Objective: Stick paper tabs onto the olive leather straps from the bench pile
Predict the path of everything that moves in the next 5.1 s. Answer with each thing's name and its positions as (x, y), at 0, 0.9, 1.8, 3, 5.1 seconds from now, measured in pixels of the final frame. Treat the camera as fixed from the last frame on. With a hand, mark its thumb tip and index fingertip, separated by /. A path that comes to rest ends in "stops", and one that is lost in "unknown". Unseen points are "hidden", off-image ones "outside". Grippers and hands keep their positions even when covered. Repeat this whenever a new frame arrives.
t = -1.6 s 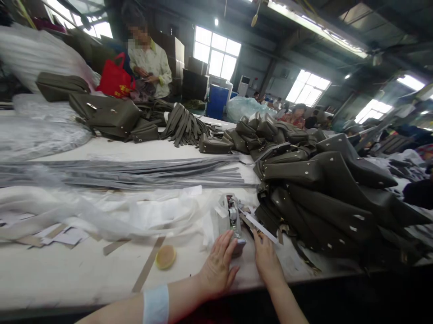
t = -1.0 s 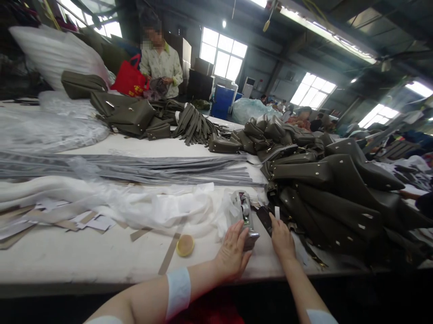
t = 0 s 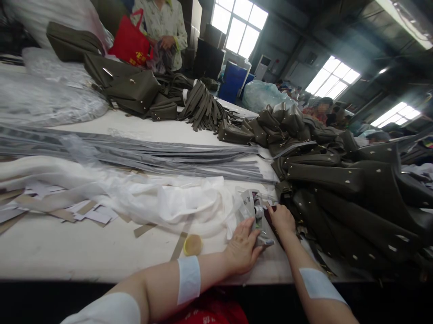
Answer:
left hand: (260, 249)/(261, 233) (260, 250)/(262, 234) (260, 251)/(262, 234) (224, 189)/(225, 178) unknown
right hand: (269, 207)/(275, 209) (271, 215)/(276, 209) (268, 215)/(276, 218) unknown

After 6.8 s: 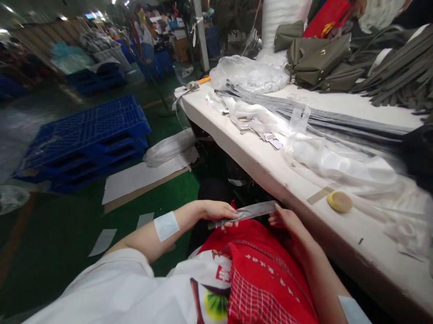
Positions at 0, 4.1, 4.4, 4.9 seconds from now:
long strap in translucent sleeve: (250, 212) (257, 186) (269, 195) (252, 175)
left hand: (242, 219)/(236, 229) (259, 180)/(264, 177) (263, 187)/(258, 209) (241, 152)/(259, 161)

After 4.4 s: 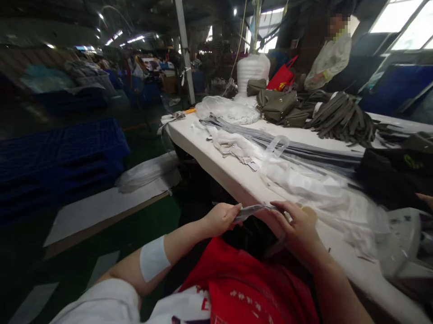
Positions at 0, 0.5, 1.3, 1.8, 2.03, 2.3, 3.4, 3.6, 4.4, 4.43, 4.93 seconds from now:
long strap in translucent sleeve: (249, 212) (233, 194) (234, 220) (254, 220) (241, 255) (242, 241) (222, 242) (216, 233) (265, 247) (266, 247) (257, 256)
left hand: (243, 204)/(240, 226) (223, 174)/(239, 181) (232, 194)/(237, 224) (248, 210)/(255, 215) (248, 234)/(251, 230) (242, 226)/(247, 224) (224, 226)/(229, 233) (216, 216)/(222, 221) (271, 233)/(272, 242) (272, 232)/(273, 241) (266, 240)/(265, 249)
right hand: (271, 211)/(268, 207) (226, 237)/(228, 243) (261, 227)/(257, 239) (259, 226)/(251, 231) (244, 255)/(246, 261) (241, 242)/(241, 242) (209, 211)/(205, 216) (216, 199)/(215, 199) (284, 214)/(287, 206) (285, 214)/(287, 206) (298, 215)/(295, 214)

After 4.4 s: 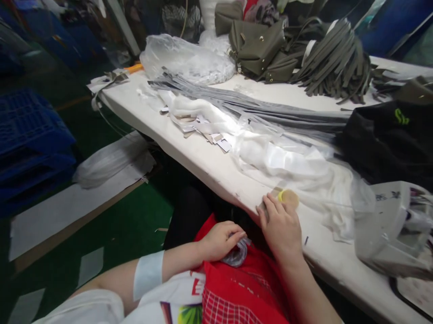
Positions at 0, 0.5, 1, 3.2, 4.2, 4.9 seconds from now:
long strap in translucent sleeve: (236, 252) (226, 266) (208, 261) (212, 239) (212, 249) (210, 256)
long brown paper strip: (269, 203) (275, 202) (261, 239) hidden (270, 181) (270, 181)
small bunch of paper tabs: hidden hidden hidden (231, 177) (247, 179) (247, 179)
left hand: (244, 233)/(245, 240) (236, 247)/(235, 253) (216, 235)/(221, 243) (211, 233)/(216, 238) (210, 239)/(217, 241) (211, 240)/(216, 245)
right hand: (259, 208)/(263, 197) (273, 214)/(270, 210) (289, 263)/(283, 259) (243, 191)/(236, 179) (264, 160)/(269, 147) (261, 186)/(257, 187)

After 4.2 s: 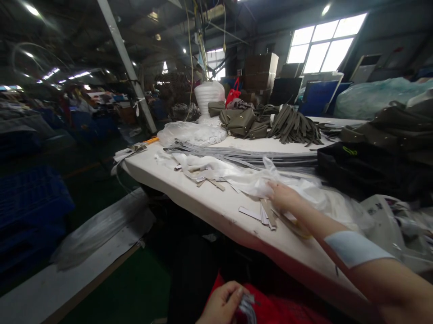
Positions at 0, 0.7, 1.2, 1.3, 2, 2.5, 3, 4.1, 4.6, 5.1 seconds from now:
long strap in translucent sleeve: (246, 307) (247, 316) outside outside outside outside (261, 323) (256, 317) outside outside
short white and brown paper tab: hidden hidden hidden hidden hidden (269, 208) (278, 216) hidden (257, 259) (255, 303)
left hand: (243, 288)/(249, 298) (245, 288)/(250, 302) (246, 289)/(250, 302) (246, 289)/(250, 301) (246, 288)/(250, 301) (253, 310)/(259, 313) (259, 315)/(265, 313) (253, 307)/(258, 305) (247, 308)/(253, 305) (238, 298)/(250, 305)
right hand: (270, 195)/(269, 184) (275, 218)/(271, 221) (276, 217)/(277, 224) (276, 216)/(276, 220) (267, 217)/(268, 206) (271, 214)/(271, 217) (284, 228)/(288, 228) unknown

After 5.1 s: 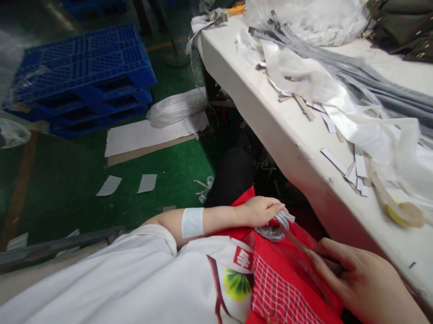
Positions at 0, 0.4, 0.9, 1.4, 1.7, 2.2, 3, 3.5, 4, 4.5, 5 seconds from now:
long strap in translucent sleeve: (275, 226) (277, 228) (271, 226) (280, 233) (297, 231) (294, 227) (298, 235) (289, 231) (289, 234) stops
short white and brown paper tab: (302, 219) (285, 240) (281, 227) (290, 214) (304, 215) (306, 210) (304, 224) (297, 214) (294, 220) (296, 223) (292, 227)
left hand: (284, 207)/(287, 216) (285, 211)/(288, 217) (282, 209)/(283, 217) (292, 223)/(288, 228) (304, 221)/(304, 228) (305, 217)/(303, 217) (305, 232)/(302, 220) (308, 227)/(301, 231) (305, 226)/(297, 232) (302, 229)/(294, 234) (297, 236)/(296, 238)

